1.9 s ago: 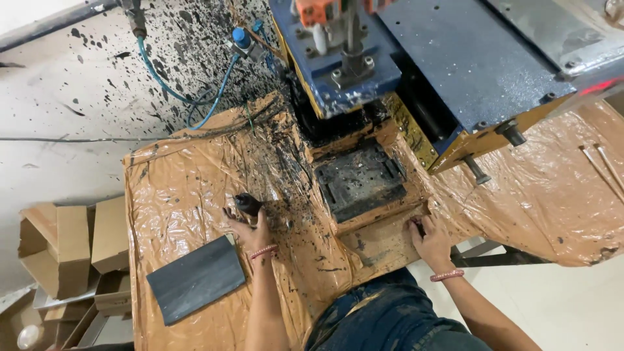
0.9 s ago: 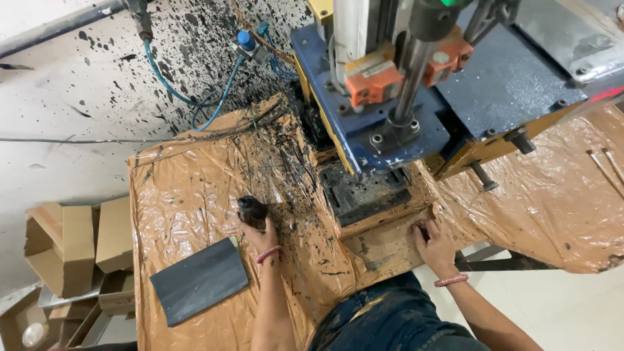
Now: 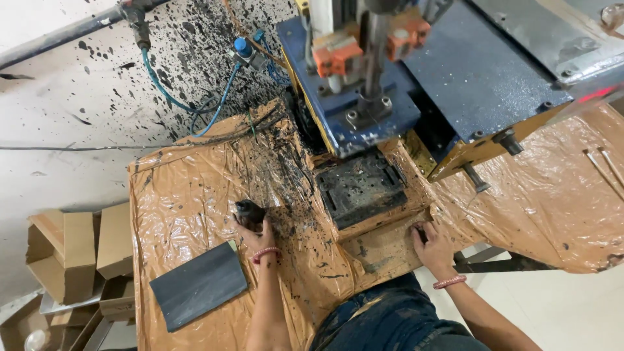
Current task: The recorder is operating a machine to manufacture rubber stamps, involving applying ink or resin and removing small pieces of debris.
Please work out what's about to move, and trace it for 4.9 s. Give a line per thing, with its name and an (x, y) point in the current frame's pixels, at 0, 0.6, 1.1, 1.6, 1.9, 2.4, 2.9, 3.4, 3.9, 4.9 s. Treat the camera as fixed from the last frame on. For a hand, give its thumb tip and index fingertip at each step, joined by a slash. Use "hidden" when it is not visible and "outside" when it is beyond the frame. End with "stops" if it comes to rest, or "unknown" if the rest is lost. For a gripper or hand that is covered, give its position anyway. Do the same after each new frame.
left hand: (265, 219)/(232, 217) (254, 220)/(226, 224) (207, 228)/(178, 231) (264, 124)/(269, 118) (290, 113)/(293, 114) (298, 111)/(298, 110) (297, 113)/(291, 100) (298, 112)/(298, 106) (288, 107)/(287, 105) (292, 108)/(292, 99)
right hand: (414, 232)/(420, 228) (433, 224)/(434, 222) (536, 145)/(530, 135) (385, 185)/(385, 181) (304, 137)/(321, 116) (315, 140)/(313, 128) (326, 182)/(324, 169) (326, 195)/(323, 187) (329, 200)/(326, 192) (332, 204)/(327, 196)

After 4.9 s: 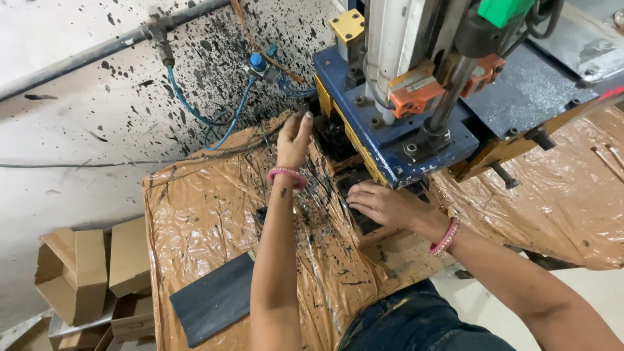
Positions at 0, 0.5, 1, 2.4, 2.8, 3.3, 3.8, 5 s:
small black squeeze bottle: (261, 216) (261, 216) (261, 216) (261, 216) (261, 216) (261, 216) (261, 216) (300, 169)
left hand: (313, 118)/(312, 110) (315, 135)/(315, 121) (294, 163)/(294, 150) (302, 264)/(297, 256) (298, 250)/(294, 243) (284, 253)/(278, 245) (277, 232)/(240, 236) (303, 181)/(286, 157)
right hand: (354, 211)/(349, 203) (349, 178)/(346, 165) (333, 135)/(329, 124) (541, 133)/(525, 127) (500, 165)/(500, 158) (406, 240)/(415, 238) stops

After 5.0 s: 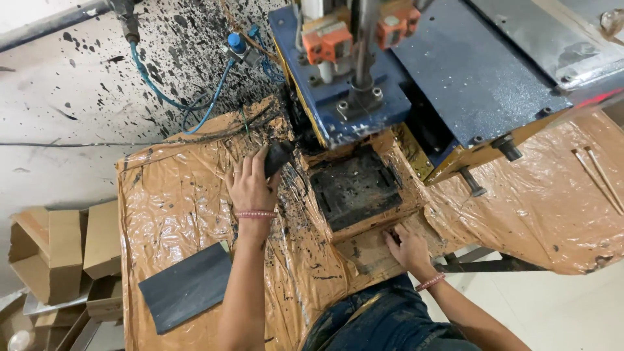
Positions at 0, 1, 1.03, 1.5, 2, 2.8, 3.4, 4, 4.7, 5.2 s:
small black squeeze bottle: (276, 158) (270, 144) (270, 146) (241, 211) (244, 216) stops
left hand: (280, 171)/(261, 145) (250, 153)/(262, 131) (248, 155)/(261, 132) (253, 210)/(238, 205) (260, 221)/(226, 217) (259, 232)/(222, 231) stops
right hand: (386, 236)/(396, 235) (386, 237)/(395, 235) (386, 237)/(395, 236) (385, 236)/(393, 236) (411, 218)/(410, 216) (547, 141)/(533, 129) (553, 138)/(539, 125) (550, 135)/(535, 121) (548, 134)/(531, 123) (556, 134)/(535, 124)

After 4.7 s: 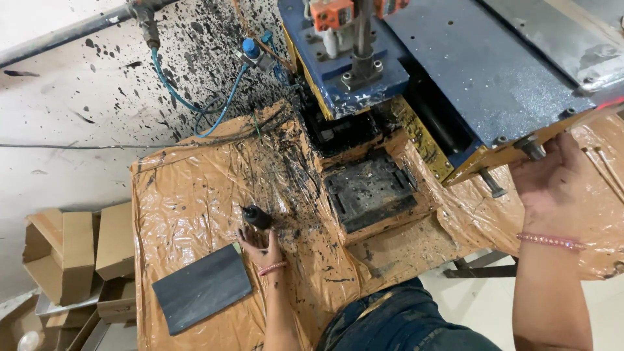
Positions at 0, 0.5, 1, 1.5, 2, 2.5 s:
left hand: (272, 230)/(238, 227) (271, 233)/(238, 229) (270, 233)/(237, 230) (272, 232)/(238, 228) (272, 230)/(238, 227) (189, 245)/(209, 222)
right hand: (567, 135)/(550, 124) (576, 134)/(554, 125) (578, 137)/(556, 122) (572, 137)/(555, 129) (563, 136)/(547, 133) (558, 147)/(548, 144)

